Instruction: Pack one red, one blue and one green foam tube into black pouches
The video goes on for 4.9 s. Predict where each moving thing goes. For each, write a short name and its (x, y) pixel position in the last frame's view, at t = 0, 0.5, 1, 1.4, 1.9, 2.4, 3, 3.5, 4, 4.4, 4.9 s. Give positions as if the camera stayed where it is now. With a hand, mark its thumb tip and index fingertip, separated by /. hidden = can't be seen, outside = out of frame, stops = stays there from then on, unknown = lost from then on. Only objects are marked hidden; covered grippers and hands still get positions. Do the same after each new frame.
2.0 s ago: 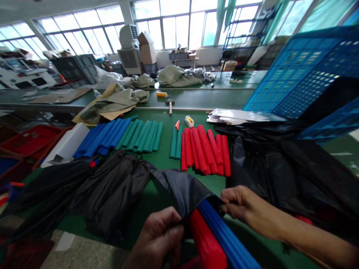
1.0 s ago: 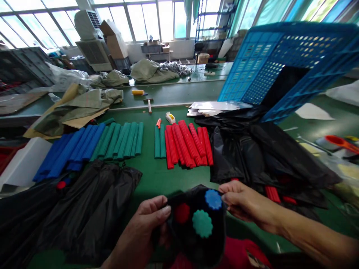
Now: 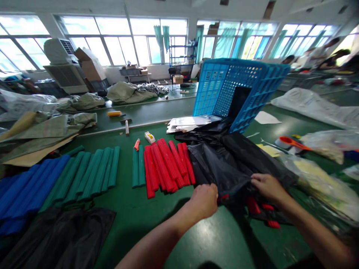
black drawstring pouch: (223, 172) (209, 170) stops
black drawstring pouch: hidden (211, 138) (197, 133) (144, 186) (92, 251) (125, 245) (131, 244) stops
red foam tube: (168, 158) (168, 158) (168, 158) (168, 158) (168, 158) (168, 158) (168, 158) (166, 161) (128, 185) (120, 187) (130, 165)
green foam tube: (136, 166) (136, 166) (136, 166) (136, 166) (136, 166) (136, 166) (136, 166) (135, 166) (123, 188) (123, 175) (137, 159)
left hand: (217, 196)/(217, 198) (152, 209)/(149, 216) (143, 225)/(143, 239) (117, 209)/(137, 214) outside outside (111, 233)/(116, 224) (136, 180)/(134, 182) (118, 212)/(119, 211) (121, 206)/(119, 194) (38, 202)/(31, 203)
right hand: (251, 180)/(255, 187) (225, 142)/(224, 139) (203, 126)/(208, 131) (128, 244)/(128, 252) (115, 254)/outside (145, 224)/(148, 231) (156, 188)/(163, 184) (159, 181)/(164, 178) (119, 199)/(121, 197) (110, 193)/(111, 199) (124, 164)/(117, 173)

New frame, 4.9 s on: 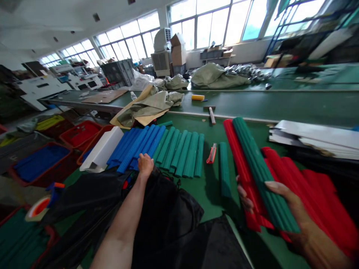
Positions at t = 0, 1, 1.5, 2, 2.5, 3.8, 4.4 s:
black drawstring pouch: (208, 247) (208, 247) (208, 247) (208, 247) (222, 268) (213, 264) (226, 262)
red foam tube: (241, 172) (218, 235) (234, 238) (234, 236) outside outside hidden
green foam tube: (261, 172) (243, 254) (247, 228) hidden hidden hidden hidden
blue foam tube: (135, 148) (225, 242) (236, 236) (240, 244) outside outside hidden
orange utility knife: (211, 154) (211, 154) (211, 154) (216, 135) (217, 141) stops
right hand: (265, 181)/(241, 182) (243, 264)/(235, 260) unknown

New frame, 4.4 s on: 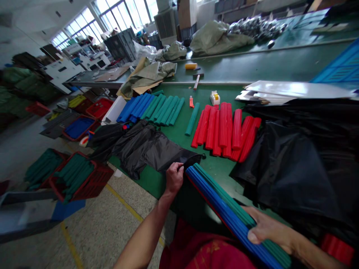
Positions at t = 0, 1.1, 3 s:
black drawstring pouch: (171, 155) (180, 155) (193, 169)
red foam tube: (220, 215) (226, 213) (254, 233)
green foam tube: (237, 209) (243, 205) (233, 182)
blue foam tube: (230, 215) (236, 215) (220, 211)
left hand: (182, 167)/(185, 165) (212, 175)/(215, 179) (184, 154)/(185, 151)
right hand: (255, 241)/(228, 214) (241, 212)/(224, 200) (226, 168)/(237, 183)

